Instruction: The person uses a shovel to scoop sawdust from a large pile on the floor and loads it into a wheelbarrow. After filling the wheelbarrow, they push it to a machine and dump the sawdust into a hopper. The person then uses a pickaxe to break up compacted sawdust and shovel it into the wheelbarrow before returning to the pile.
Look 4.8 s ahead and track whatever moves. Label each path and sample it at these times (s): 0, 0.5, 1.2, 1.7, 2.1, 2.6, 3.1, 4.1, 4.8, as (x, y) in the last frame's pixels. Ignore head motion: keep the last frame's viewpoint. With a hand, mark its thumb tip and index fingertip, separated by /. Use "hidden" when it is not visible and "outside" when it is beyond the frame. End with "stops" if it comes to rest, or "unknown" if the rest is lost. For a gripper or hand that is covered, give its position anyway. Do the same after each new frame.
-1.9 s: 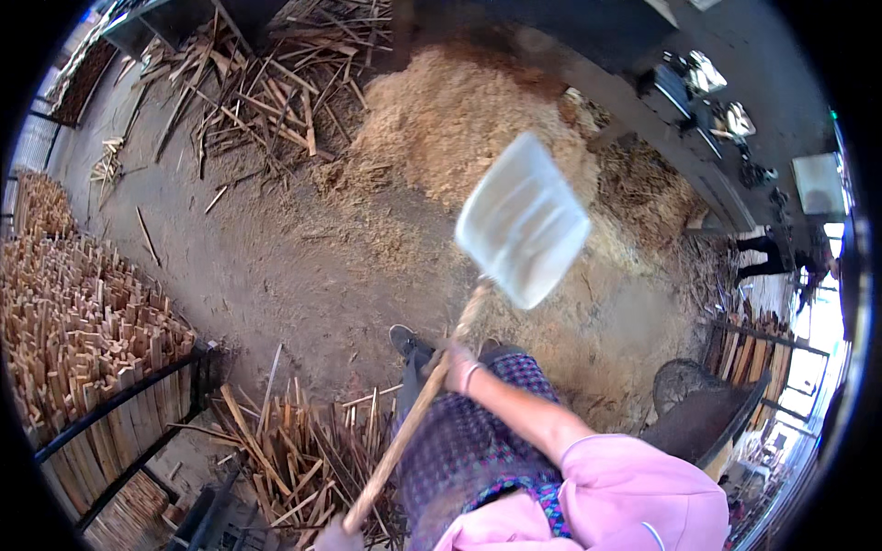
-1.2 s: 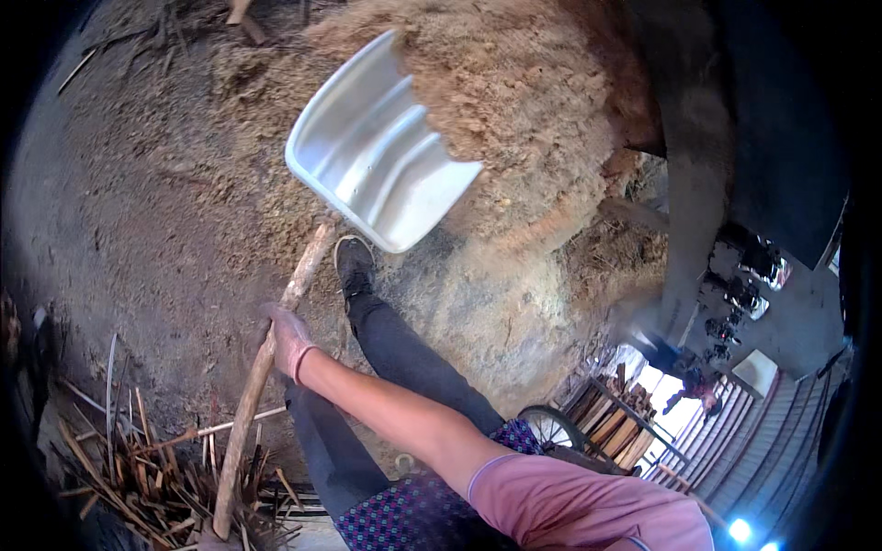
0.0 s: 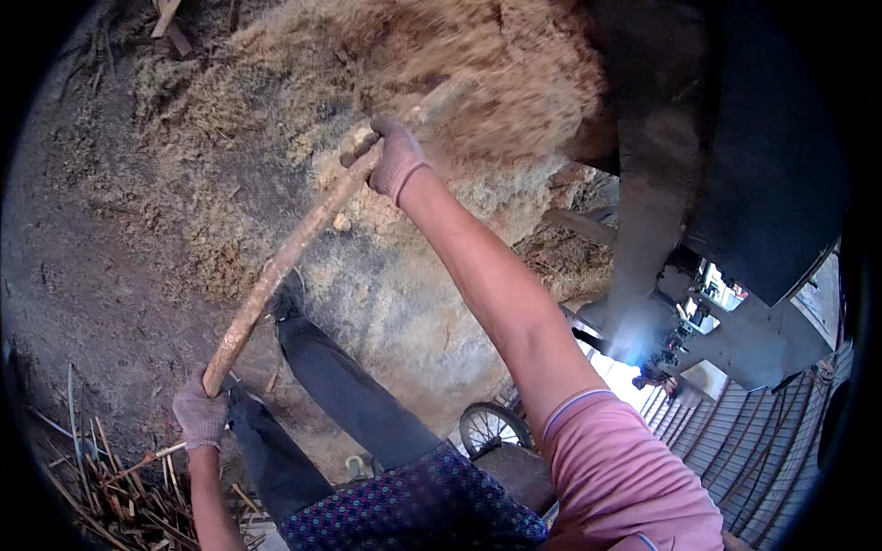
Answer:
white scoop shovel with wooden handle: (413, 121) (353, 211) (507, 482) (591, 521) (565, 533) (569, 524) (485, 458) (379, 231) (394, 231)
left hand: (220, 393)/(208, 373) (208, 501)/(191, 485) outside outside outside (437, 540)/(452, 527) outside (254, 487)/(241, 478) (234, 495)/(214, 476)
right hand: (378, 122)/(372, 132) (285, 265)/(285, 275) (428, 498)/(424, 503) (573, 510)/(567, 515) (559, 504)/(556, 502) (554, 521)/(550, 517) (415, 487)/(405, 498) (313, 298)/(308, 300) (315, 308)/(311, 312)

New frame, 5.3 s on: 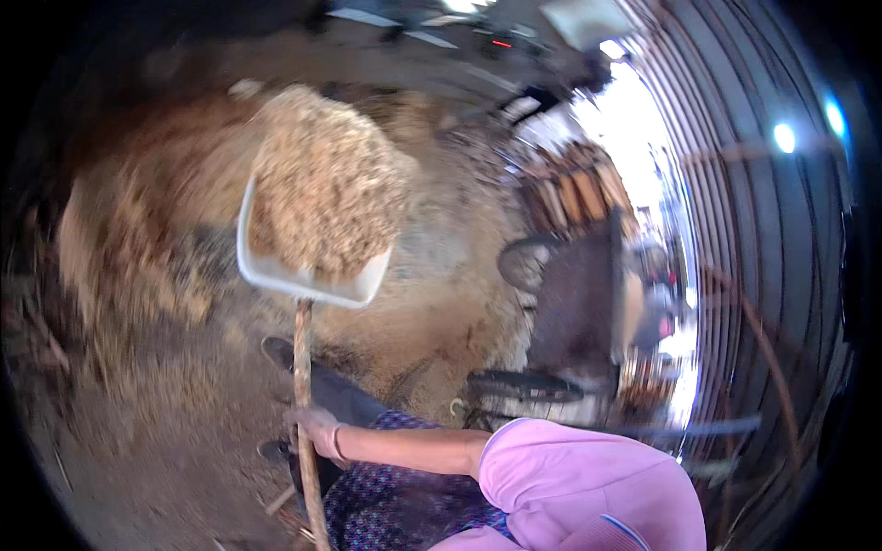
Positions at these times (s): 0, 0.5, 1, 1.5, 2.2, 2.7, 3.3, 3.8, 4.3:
white scoop shovel with wooden handle: (305, 306) (269, 273) (306, 256) (337, 322) (208, 251) (158, 352) (163, 311) (160, 300) (233, 250)
left hand: outside (160, 459)/(154, 446) (129, 360)/(128, 344) (121, 369)/(120, 351) (161, 443)/(153, 432) (183, 478)/(181, 482) (200, 449)/(195, 449) (169, 478)/(163, 476) (150, 436)/(148, 425)
right hand: (285, 413)/(289, 418) (204, 344)/(206, 348) (254, 265)/(251, 272) (265, 326)/(261, 334) (166, 331)/(166, 338) (168, 411)/(170, 416) (170, 355)/(173, 358) (147, 368)/(148, 371) (182, 310)/(184, 316)

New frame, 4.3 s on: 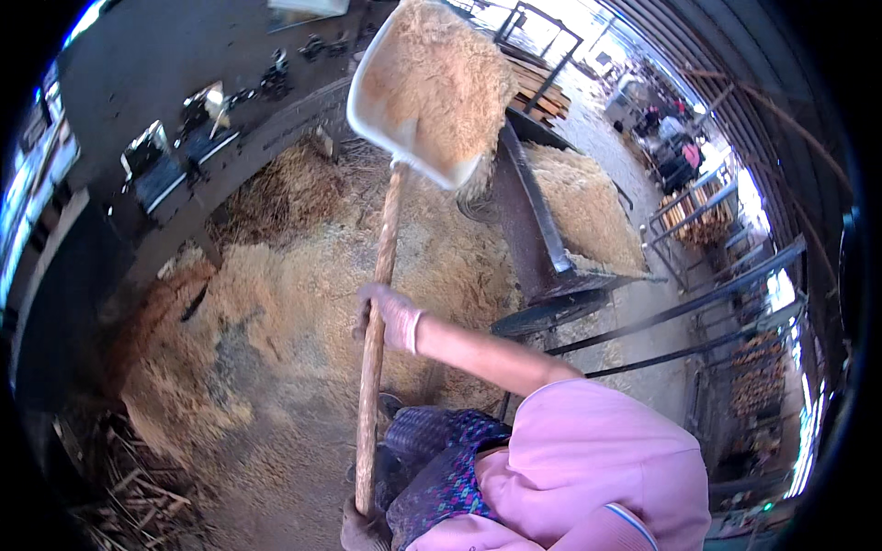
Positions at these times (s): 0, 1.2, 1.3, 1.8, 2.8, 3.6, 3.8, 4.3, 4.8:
white scoop shovel with wooden handle: (397, 179) (365, 253) (305, 341) (254, 431) (175, 363) (156, 336) (173, 357) (228, 395) (303, 430)
left hand: (373, 513)/(359, 502) (385, 524)/(368, 521) outside (418, 547)/(416, 550) (311, 510)/(306, 511) (268, 437)/(265, 437) (302, 463)/(298, 463) (396, 513)/(389, 517) outside
right hand: (358, 293)/(363, 300) (353, 327)/(364, 339) (320, 407)/(329, 409) (290, 466)/(297, 469) (193, 410)/(199, 414) (166, 363)/(171, 365) (186, 381)/(192, 383) (264, 434)/(271, 437) (340, 469)/(347, 473)

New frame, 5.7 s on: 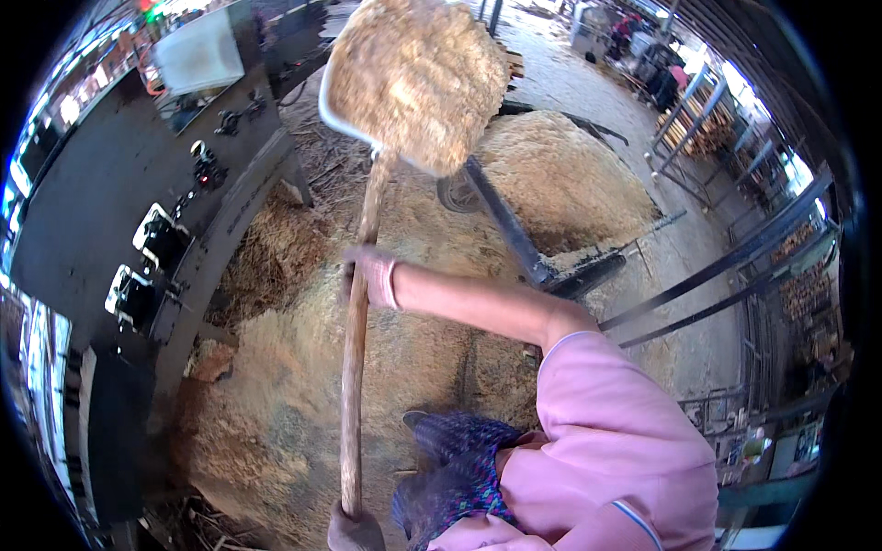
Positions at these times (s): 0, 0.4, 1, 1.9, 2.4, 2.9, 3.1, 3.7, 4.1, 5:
white scoop shovel with wooden handle: (382, 168) (467, 145) (403, 211) (337, 516) (303, 487) (249, 468) (237, 466) (243, 460) (196, 467) (261, 462)
left hand: (359, 513)/(348, 509) (349, 440)/(322, 410) (419, 470)/(410, 463) outside (455, 548)/outside (409, 527)/(408, 530) (388, 519)/(388, 521) (401, 527)/(397, 529) (321, 510)/(317, 512) (415, 526)/(411, 527)
right hand: (340, 260)/(348, 267) (435, 160)/(439, 165) (394, 250)/(395, 264) (376, 527)/(386, 523) (339, 513)/(344, 511) (289, 489)/(293, 488) (270, 481)/(273, 480) (273, 489)/(278, 488) (205, 465)/(209, 467) (294, 487)/(298, 486)

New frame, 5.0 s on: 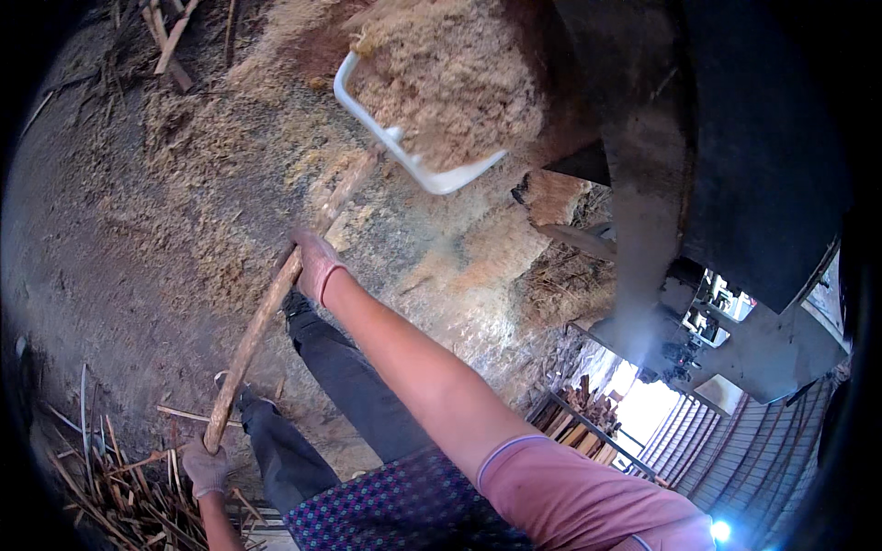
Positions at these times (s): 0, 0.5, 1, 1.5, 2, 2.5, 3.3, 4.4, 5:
white scoop shovel with wooden handle: (365, 165) (328, 302) (450, 477) (590, 496) (608, 540) outside (606, 535) (656, 437) (596, 341)
left hand: (216, 448)/(205, 433) (209, 534)/(192, 524) outside outside outside outside/(570, 550) outside (712, 408)/(711, 396) (695, 305)/(695, 302)
right hand: (296, 228)/(295, 237) (257, 367)/(254, 375) (340, 506)/(338, 508) (569, 523)/(563, 524) (605, 520)/(600, 520) (584, 550)/(581, 550) outside (566, 452)/(561, 441) outside/(420, 549)

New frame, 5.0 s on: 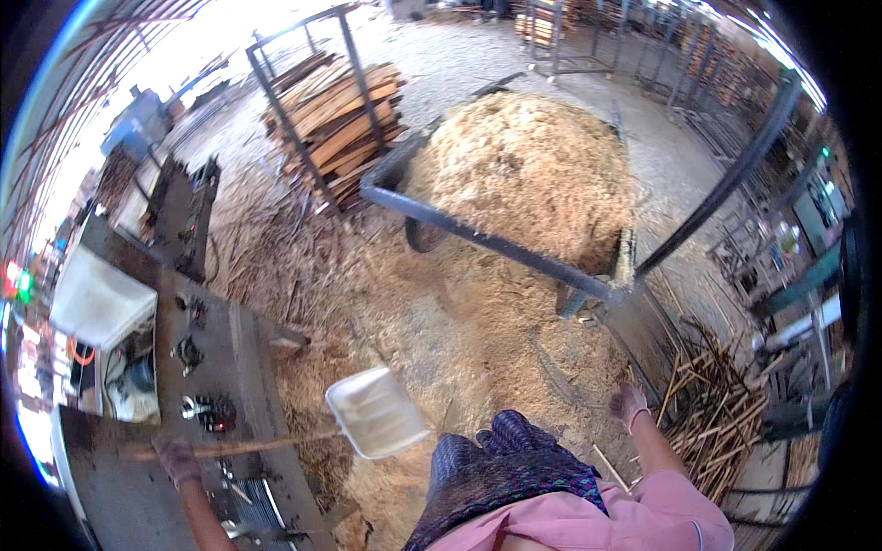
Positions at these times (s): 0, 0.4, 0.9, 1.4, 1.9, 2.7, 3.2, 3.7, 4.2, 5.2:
dark metal two-wheeled wheelbarrow: (517, 193) (517, 193) (509, 198) (514, 203) (522, 198) (512, 196) (516, 195) (518, 205) (515, 208) (513, 210)
left hand: (179, 443)/(173, 434) (257, 379)/(242, 352) (378, 182)/(356, 163) (374, 198)/(355, 184) (393, 213)/(373, 204) (386, 202)/(369, 189) stops
right hand: (621, 382)/(616, 385) (615, 293)/(632, 284) (601, 277)/(625, 274) (600, 293)/(628, 283) (602, 284)/(623, 288) (606, 274)/(628, 280) (607, 279)/(627, 283) (608, 287)/(630, 288) (610, 282)/(627, 286) (608, 289)/(628, 292)

